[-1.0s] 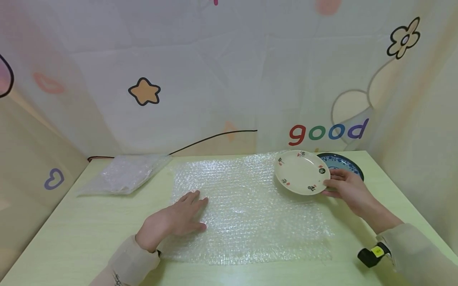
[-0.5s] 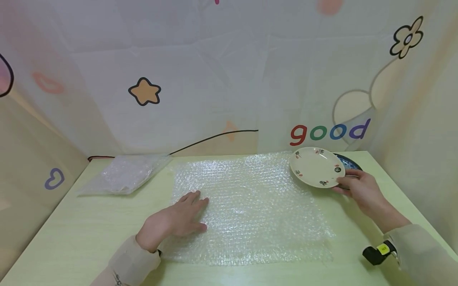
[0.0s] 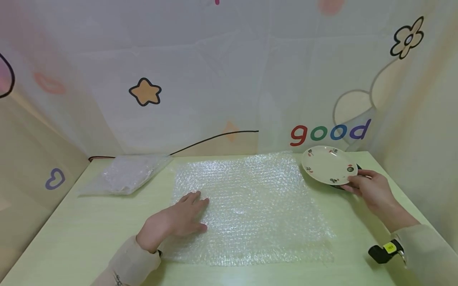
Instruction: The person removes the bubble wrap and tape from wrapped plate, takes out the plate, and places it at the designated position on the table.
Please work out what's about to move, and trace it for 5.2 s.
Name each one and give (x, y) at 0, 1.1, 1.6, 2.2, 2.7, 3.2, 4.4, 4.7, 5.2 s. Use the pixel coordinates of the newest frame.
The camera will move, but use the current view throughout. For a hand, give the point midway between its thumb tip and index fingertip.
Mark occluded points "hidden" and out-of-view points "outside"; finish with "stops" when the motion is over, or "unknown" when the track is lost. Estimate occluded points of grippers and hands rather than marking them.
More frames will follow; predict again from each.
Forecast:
cream plate with small floral prints: (329, 165) (343, 170) (342, 171) stops
right hand: (346, 172) (360, 175) (362, 176) (358, 179) (358, 176) (350, 171) (301, 185) (292, 190) (281, 195)

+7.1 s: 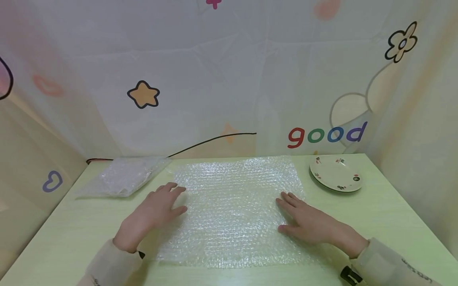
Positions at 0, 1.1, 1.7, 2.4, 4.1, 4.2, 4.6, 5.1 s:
bubble-wrapped plate: (125, 176) (125, 176) (125, 176) (123, 177) (130, 195) (131, 196) (133, 197) (134, 198)
left hand: (191, 195) (166, 180) (154, 178) (151, 185) (162, 196) (160, 190) (144, 186) (140, 190)

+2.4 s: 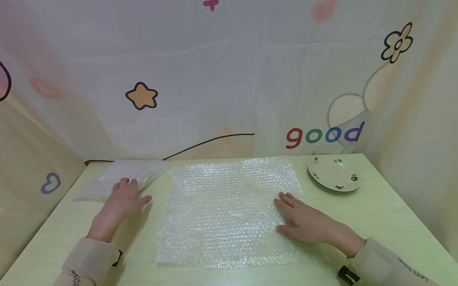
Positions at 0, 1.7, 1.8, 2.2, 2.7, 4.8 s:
bubble-wrapped plate: (122, 178) (129, 196) (129, 197) (132, 198) (133, 199) hidden
left hand: (150, 186) (160, 197) (159, 191) (143, 187) (139, 191) unknown

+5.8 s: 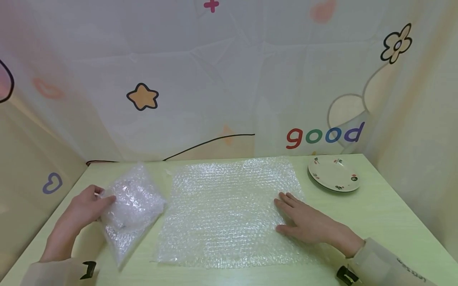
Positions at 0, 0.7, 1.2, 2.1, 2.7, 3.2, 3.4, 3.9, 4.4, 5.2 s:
bubble-wrapped plate: (134, 206) (130, 201) (140, 200) (164, 200) (173, 201) (181, 200) (185, 200) (197, 199) (210, 200) (230, 202)
left hand: (120, 191) (116, 184) (127, 184) (150, 184) (156, 184) (165, 185) (169, 186) (181, 186) (191, 188) (210, 189)

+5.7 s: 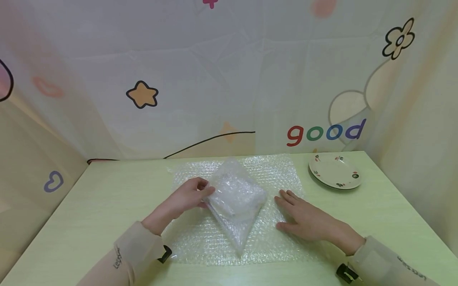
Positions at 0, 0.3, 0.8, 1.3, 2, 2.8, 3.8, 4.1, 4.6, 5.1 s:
left hand: (217, 186) (217, 192) (216, 187) (221, 188) (231, 195) (231, 197) (231, 199) unknown

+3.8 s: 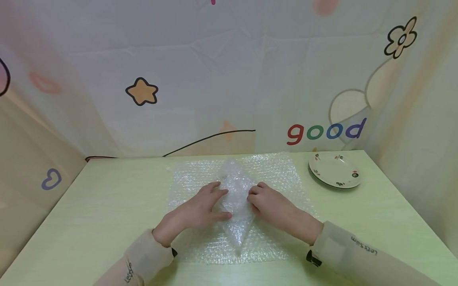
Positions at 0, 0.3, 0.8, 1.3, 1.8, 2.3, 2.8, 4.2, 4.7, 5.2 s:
right hand: (252, 200) (252, 200) (252, 194) (250, 195) (252, 189) (254, 184) (252, 195) stops

